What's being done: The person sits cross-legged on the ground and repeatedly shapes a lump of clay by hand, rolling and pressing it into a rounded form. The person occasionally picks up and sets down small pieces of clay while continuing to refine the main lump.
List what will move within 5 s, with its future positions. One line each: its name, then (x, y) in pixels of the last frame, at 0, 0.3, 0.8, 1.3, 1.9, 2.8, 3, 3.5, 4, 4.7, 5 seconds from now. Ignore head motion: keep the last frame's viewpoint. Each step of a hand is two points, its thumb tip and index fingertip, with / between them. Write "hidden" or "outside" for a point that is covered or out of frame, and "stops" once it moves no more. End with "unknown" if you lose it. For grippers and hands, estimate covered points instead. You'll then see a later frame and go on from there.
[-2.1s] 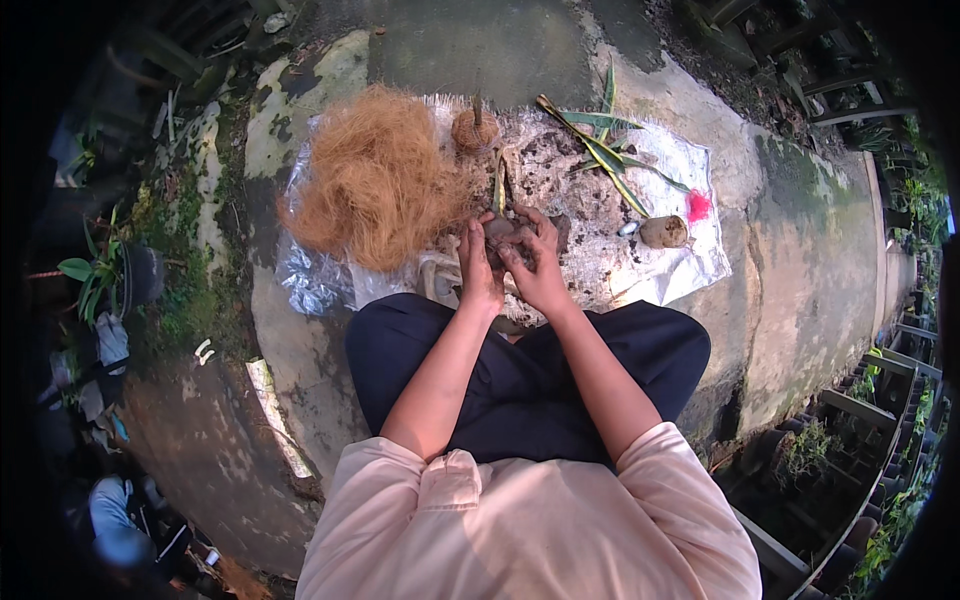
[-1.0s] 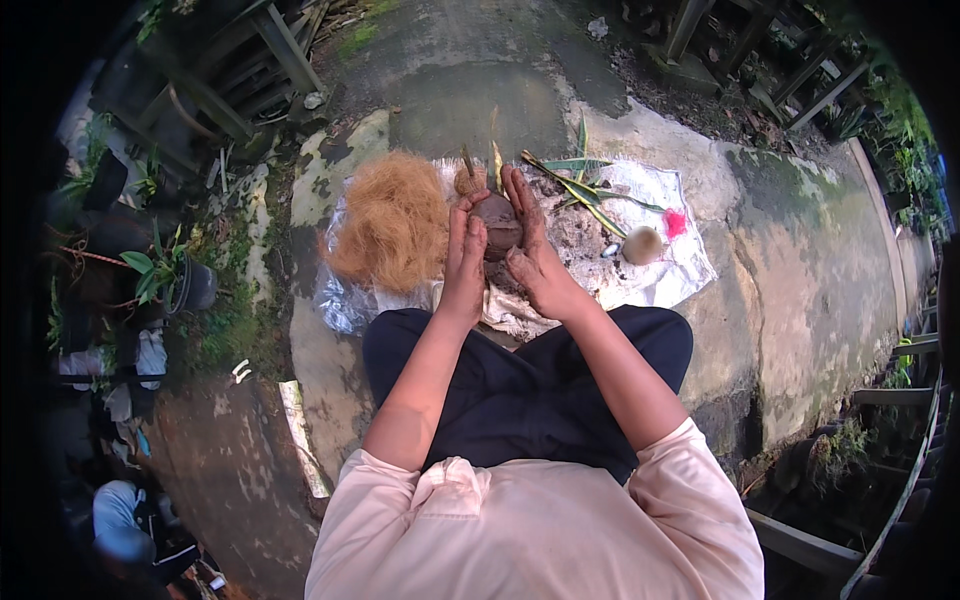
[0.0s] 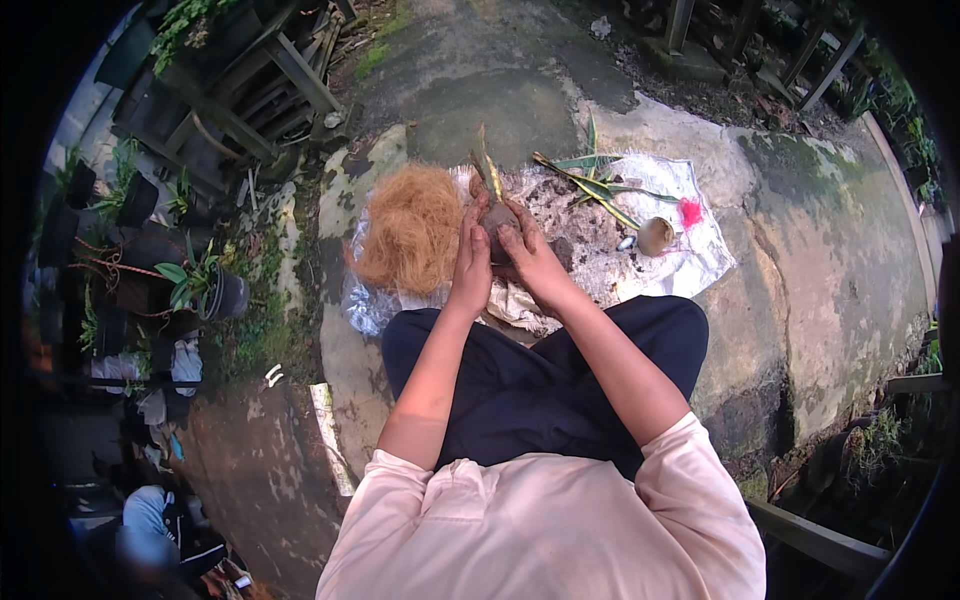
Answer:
clay ball with a snake plant leaf: (499, 229) (522, 235) (527, 266) (540, 265) (545, 261) (547, 263) (552, 267) (562, 279) (559, 211) (499, 219) (505, 247)
left hand: (477, 228)/(483, 203) (508, 236)/(503, 217) (519, 261)/(517, 250) (536, 268)/(526, 254) (547, 275)/(536, 246) (553, 295)/(543, 256) (553, 303)/(542, 264) (558, 311)/(548, 277) (510, 283)/(511, 217) (439, 177)/(503, 146) (459, 208)/(518, 216)
right hand: (498, 228)/(503, 207) (516, 239)/(524, 210) (546, 247)/(528, 245) (559, 244)/(537, 247) (550, 250)/(545, 251) (566, 252)/(551, 253) (565, 258)/(558, 254) (580, 257)/(557, 265) (577, 190)/(562, 179) (490, 231)/(513, 170) (500, 248)/(538, 170)

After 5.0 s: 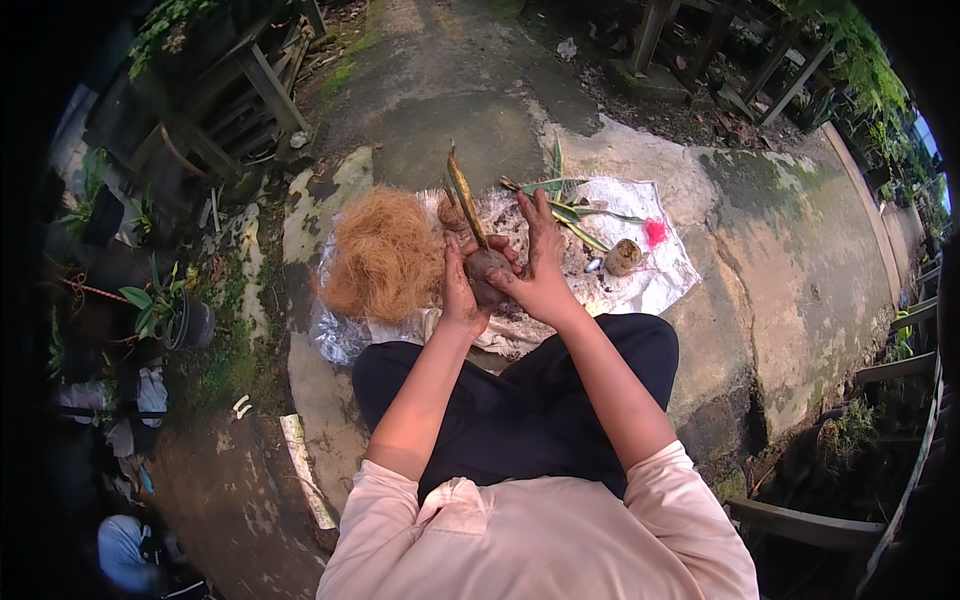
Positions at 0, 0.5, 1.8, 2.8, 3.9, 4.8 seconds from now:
clay ball with a snake plant leaf: (487, 274) (474, 298) (499, 307) (484, 300) (481, 273) (489, 259)
left hand: (440, 236)/(499, 243) (442, 266)/(481, 277) (489, 282)/(503, 291) (449, 281)/(482, 284) (444, 246)/(469, 249) (441, 204)/(491, 221)
right hand: (483, 276)/(520, 197) (487, 312)/(497, 262) (493, 316)/(501, 277) (490, 310)/(503, 274) (481, 298)/(490, 253) (477, 301)/(523, 195)

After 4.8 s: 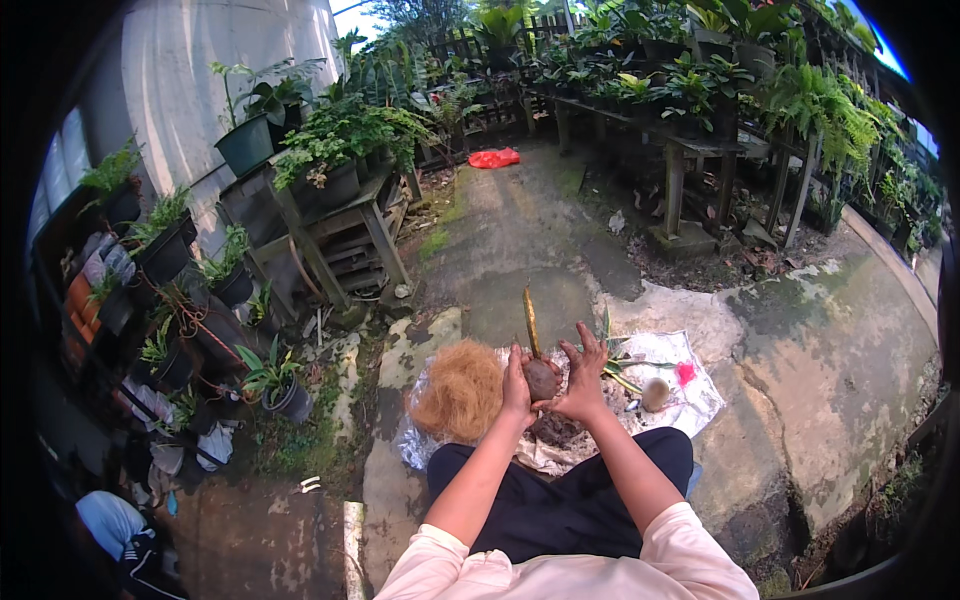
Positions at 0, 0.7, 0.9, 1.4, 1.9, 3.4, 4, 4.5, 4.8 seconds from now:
clay ball with a snake plant leaf: (538, 379) (528, 366) (524, 355) (531, 316) (512, 333) (507, 418) (504, 412) (491, 411) (491, 412)
left hand: (510, 343)/(541, 356) (476, 329)/(505, 316) (466, 322)/(493, 311) (462, 301)/(488, 287) (539, 366)/(494, 295) (492, 400)/(501, 403) (488, 396)/(497, 399) (470, 399)/(483, 398) (469, 401)/(482, 398)
right hand: (530, 408)/(560, 338) (508, 396)/(525, 327) (502, 390)/(512, 323) (514, 335)/(523, 290) (572, 289)/(502, 299) (591, 401)/(590, 400) (572, 444)/(567, 411) (550, 445)/(538, 423) (553, 446)/(542, 427)

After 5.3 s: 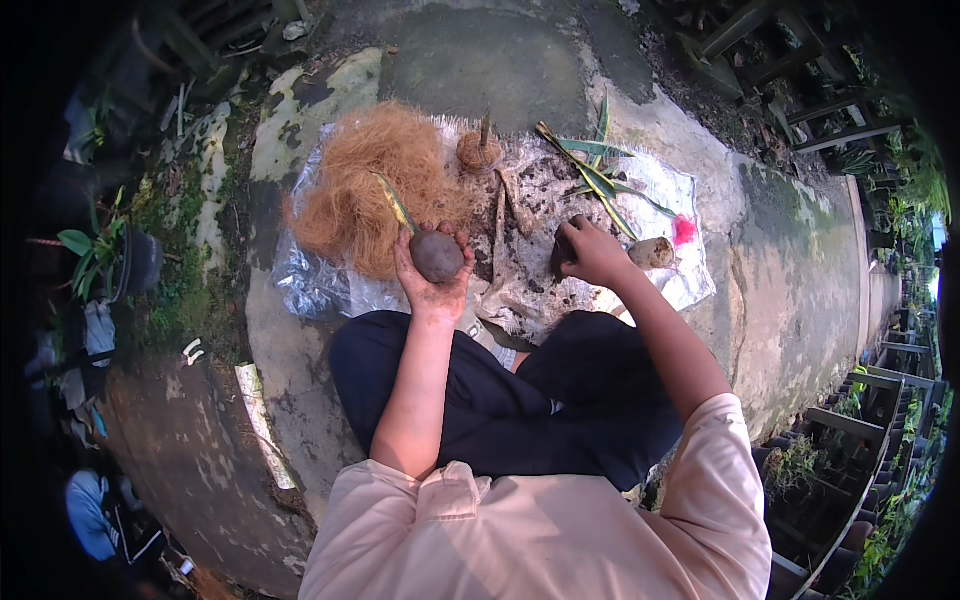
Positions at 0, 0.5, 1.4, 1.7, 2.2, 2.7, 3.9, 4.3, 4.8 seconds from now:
clay ball with a snake plant leaf: (437, 255) (441, 260) (473, 268) (486, 272) (484, 279) (484, 267) stops
large dark lump of clay: (570, 252) (568, 267) (585, 252) (605, 253) (605, 253) (581, 270) (586, 279) (590, 284) (577, 272)
left hand: (399, 232)/(424, 228) (389, 236)/(433, 229) (427, 235)/(470, 241) (437, 235)/(483, 242) (440, 243)/(480, 250) (445, 234)/(487, 242) (461, 230)/(494, 236) stops
right hand: (567, 266)/(562, 236) (564, 258)/(567, 244) (562, 242)/(580, 224) (533, 259)/(550, 228) (508, 249)/(521, 217) (579, 261)/(593, 255) (619, 199)/(591, 211) (576, 249)/(599, 229) (562, 294)/(575, 240)

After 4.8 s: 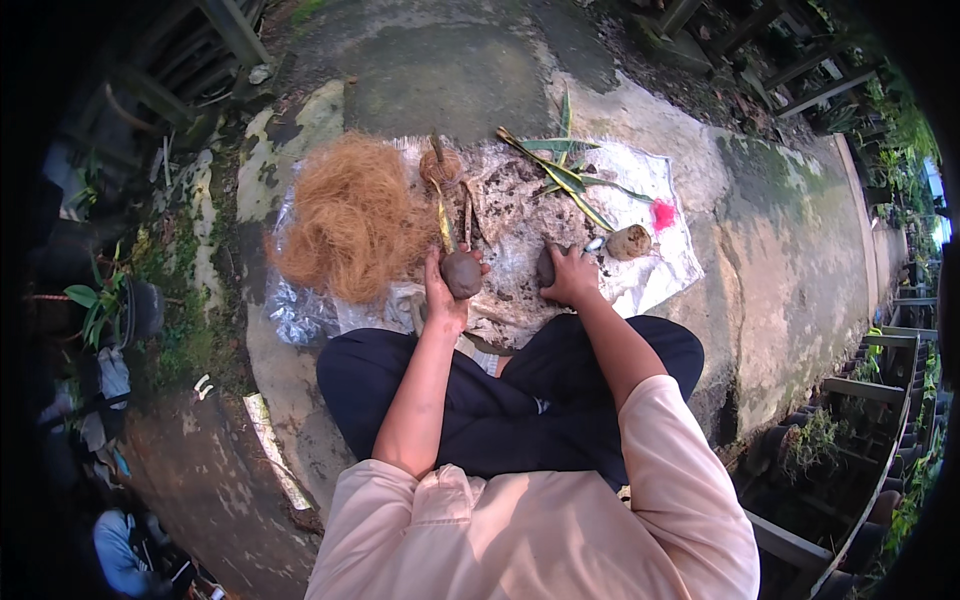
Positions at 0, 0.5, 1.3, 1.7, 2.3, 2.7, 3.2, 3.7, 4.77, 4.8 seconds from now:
clay ball with a snake plant leaf: (461, 273) (452, 273) (455, 274) (457, 272) (460, 274) (458, 273) (448, 276) (437, 278) (448, 267) (450, 265)
large dark lump of clay: (555, 271) (559, 217) (517, 248) (517, 259) (526, 265) (529, 270) (521, 270) (537, 272) stops
small piece of clay: hidden hidden (559, 298) (559, 298) (559, 298) (559, 298) (559, 298) (557, 297) (588, 247) (587, 245)
left hand: (425, 245)/(459, 247) (419, 248)/(450, 248) (420, 250)/(448, 251) (420, 246)/(453, 246) (427, 247)/(459, 247) (427, 248)/(459, 246) (407, 258)/(441, 252) (404, 256)/(433, 255) (424, 257)/(438, 247) (426, 256)/(438, 246)
right hand: (545, 295)/(552, 240) (550, 218)/(578, 179) (498, 226)/(505, 190) (519, 277)/(524, 228) (542, 280)/(542, 246) (544, 285)/(555, 254) (523, 281)/(542, 256) (556, 298)/(571, 282) (576, 245)/(585, 241) (575, 242)/(583, 238)

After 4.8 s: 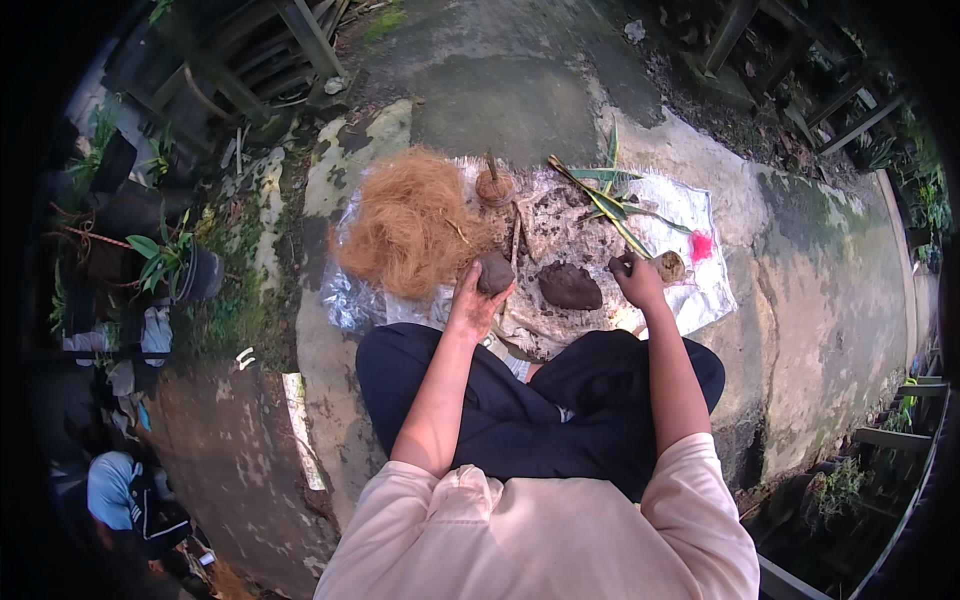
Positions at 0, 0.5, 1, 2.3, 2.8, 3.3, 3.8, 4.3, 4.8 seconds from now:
clay ball with a snake plant leaf: (494, 273) (501, 288) (496, 293) (503, 288) (528, 301) (546, 309) (529, 303) (538, 305) (539, 305)
small piece of clay: (622, 267) (513, 277) hidden hidden hidden hidden hidden hidden hidden
left hand: (473, 262)/(485, 256) (460, 270)/(500, 264) (466, 270)/(506, 265) (500, 277)/(501, 263) (542, 306)/(521, 268) (561, 332)/(542, 276) (527, 303)/(522, 270) (529, 315)/(527, 273) (549, 318)/(536, 267)
right hand: (612, 265)/(621, 263) (520, 286)/(523, 270) (497, 295)/(492, 270) (535, 283)/(537, 260) (560, 285)/(529, 278) (589, 275)/(537, 291) (538, 290)/(525, 280) (531, 303)/(526, 288) (544, 289)/(532, 283)

